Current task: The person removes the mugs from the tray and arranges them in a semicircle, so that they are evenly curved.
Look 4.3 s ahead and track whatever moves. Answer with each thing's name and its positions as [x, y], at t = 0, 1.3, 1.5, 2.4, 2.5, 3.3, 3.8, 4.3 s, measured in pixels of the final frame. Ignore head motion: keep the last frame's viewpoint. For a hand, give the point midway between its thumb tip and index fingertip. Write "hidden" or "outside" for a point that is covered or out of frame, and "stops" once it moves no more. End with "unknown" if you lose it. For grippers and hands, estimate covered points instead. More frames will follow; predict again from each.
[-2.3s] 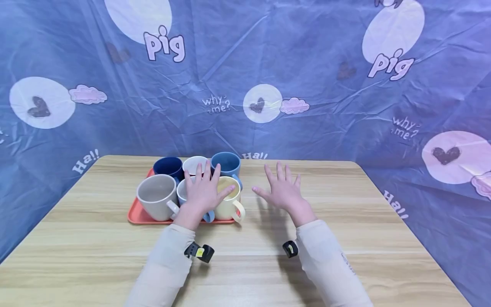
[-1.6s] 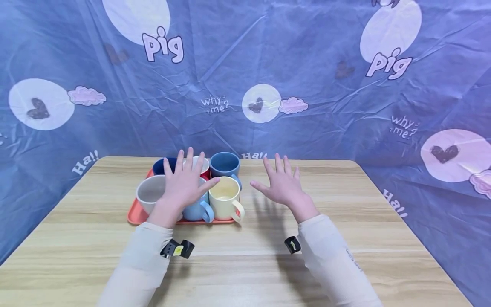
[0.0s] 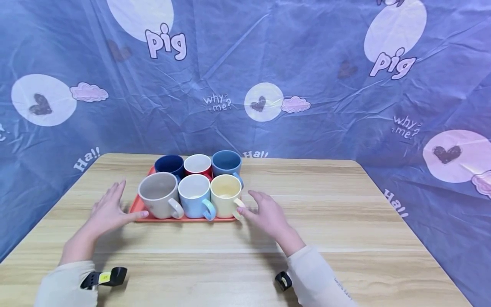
cream yellow mug: [226, 195] [226, 195] [226, 195] [226, 195] [226, 195] [227, 196] [226, 195] [236, 187]

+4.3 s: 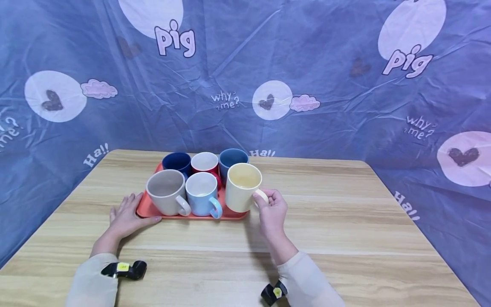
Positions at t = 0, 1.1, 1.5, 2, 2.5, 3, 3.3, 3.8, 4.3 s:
cream yellow mug: [243, 187] [296, 173] [309, 174] [316, 176] [317, 178] [320, 180] [320, 179] [319, 174] [318, 169]
right hand: [261, 195] [313, 180] [324, 181] [331, 181] [332, 183] [333, 185] [334, 185] [332, 180] [331, 175]

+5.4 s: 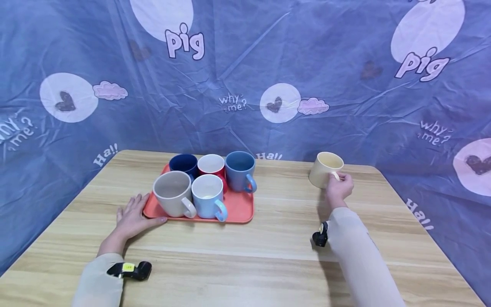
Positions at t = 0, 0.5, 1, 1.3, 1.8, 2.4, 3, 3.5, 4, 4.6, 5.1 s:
right hand: [340, 176] [347, 171] [334, 158] [312, 154] [266, 169] [235, 190] [225, 200] [221, 203] stops

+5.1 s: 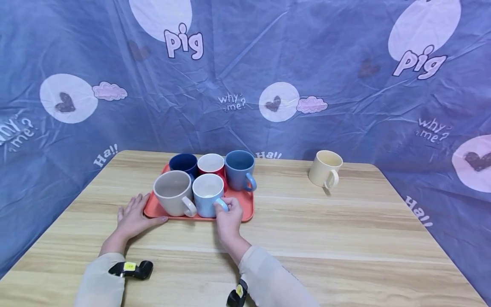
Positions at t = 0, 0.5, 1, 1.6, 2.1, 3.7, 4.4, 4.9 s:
light blue mug with white interior: [209, 195] [208, 194] [211, 189] [234, 173] [261, 158] [368, 161] [374, 175] [369, 183]
right hand: [221, 203] [221, 201] [227, 195] [249, 179] [278, 164] [390, 166] [393, 181] [389, 188]

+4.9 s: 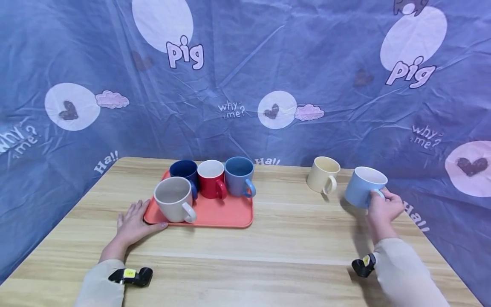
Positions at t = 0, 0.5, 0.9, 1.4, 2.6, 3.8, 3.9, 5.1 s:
light blue mug with white interior: [366, 188] [361, 190] [358, 189] [355, 187] [351, 183] stops
right hand: [385, 192] [379, 194] [376, 194] [371, 192] [364, 190] [375, 167] [371, 162] [244, 168]

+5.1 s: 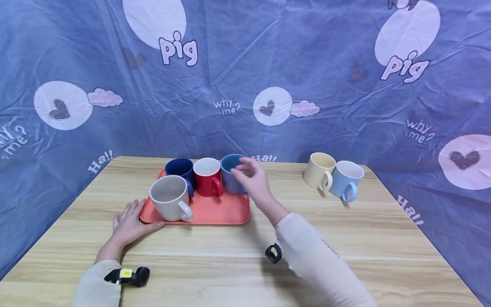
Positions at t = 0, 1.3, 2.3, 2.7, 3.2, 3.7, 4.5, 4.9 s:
large gray mug: [170, 198] [170, 198] [171, 198] [173, 198] [175, 198] [180, 194] [202, 167] [228, 154]
right hand: [240, 166] [182, 208] [185, 206] [189, 205] [192, 203] [197, 197] [222, 170] [249, 157]

